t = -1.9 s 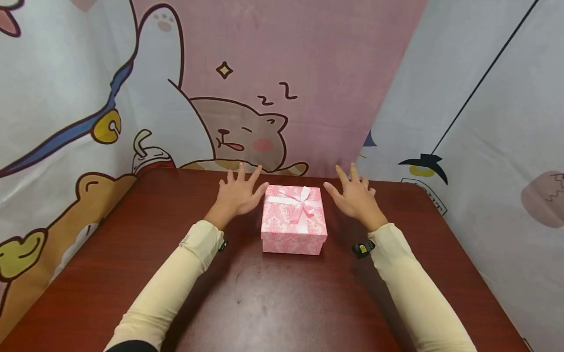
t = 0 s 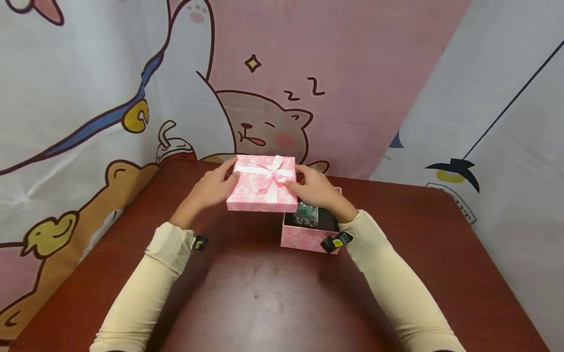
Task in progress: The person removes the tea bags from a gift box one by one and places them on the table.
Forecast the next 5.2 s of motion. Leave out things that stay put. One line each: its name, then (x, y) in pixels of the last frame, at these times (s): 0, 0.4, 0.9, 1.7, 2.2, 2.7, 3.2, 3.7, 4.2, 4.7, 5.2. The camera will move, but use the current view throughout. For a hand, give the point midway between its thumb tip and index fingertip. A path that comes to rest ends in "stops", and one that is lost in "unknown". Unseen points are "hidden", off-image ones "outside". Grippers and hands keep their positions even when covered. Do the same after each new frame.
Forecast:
pink gift box lid with ribbon bow: (264, 182) (235, 189) (237, 201) (239, 209) stops
left hand: (244, 164) (218, 174) (222, 192) (223, 202) (223, 202) (224, 200) (228, 186) (280, 182) (300, 192) stops
right hand: (294, 174) (263, 186) (264, 205) (267, 213) (267, 213) (266, 213) (271, 192) (310, 181) (318, 200) stops

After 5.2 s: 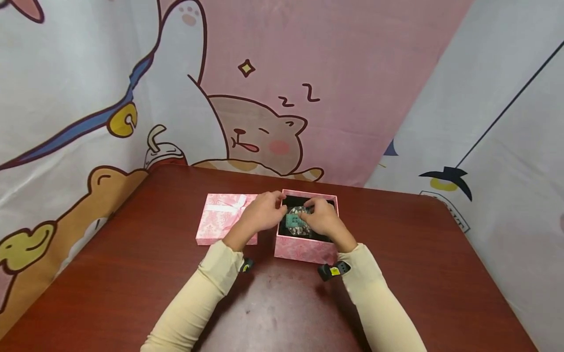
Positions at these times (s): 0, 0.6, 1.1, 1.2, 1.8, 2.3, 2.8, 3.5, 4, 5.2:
tea bag with teal label: (297, 221) (305, 208) (354, 199) (361, 202) (355, 224) stops
right hand: (308, 211) (318, 204) (369, 193) (376, 196) (367, 218) (368, 218) (352, 196) (310, 203) (308, 211) (311, 210)

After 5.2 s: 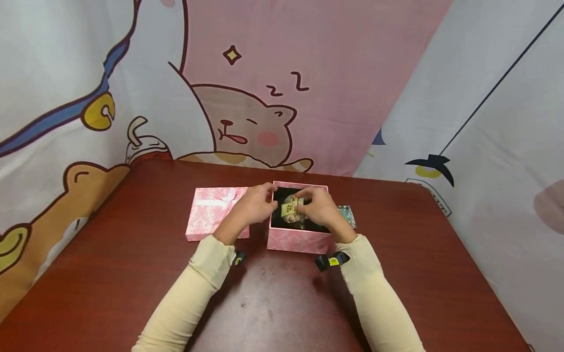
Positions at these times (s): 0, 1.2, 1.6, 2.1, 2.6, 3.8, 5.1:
tea bag with yellow label: (290, 209) (373, 212) (371, 215) stops
right hand: (303, 202) (392, 207) (388, 211) (388, 212) (391, 211) (310, 191) (301, 195)

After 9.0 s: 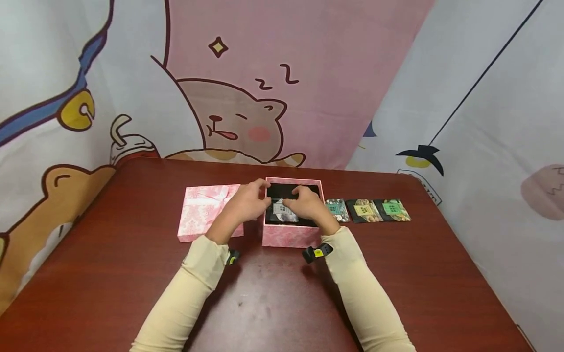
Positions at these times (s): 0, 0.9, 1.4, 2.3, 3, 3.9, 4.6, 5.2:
tea bag with white label: (283, 210) (280, 203) (309, 187) (348, 229) (339, 235) stops
right hand: (293, 198) (287, 202) (324, 188) (363, 228) (353, 235) (332, 193) (292, 202) (291, 202)

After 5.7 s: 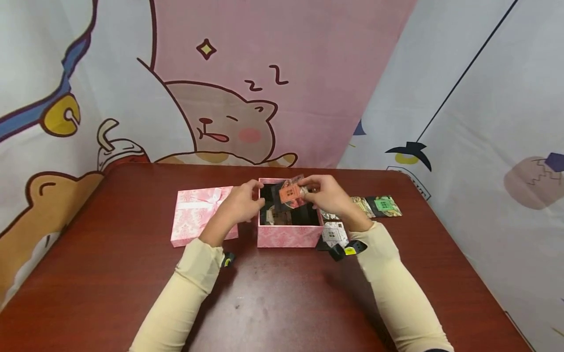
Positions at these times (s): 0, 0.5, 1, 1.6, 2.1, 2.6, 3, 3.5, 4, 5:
tea bag with orange-red label: (290, 194) (353, 202) (368, 229) (368, 233) stops
right hand: (306, 190) (375, 200) (388, 225) (386, 228) (387, 226) (382, 217) (346, 187) (290, 195) (285, 204) (285, 203)

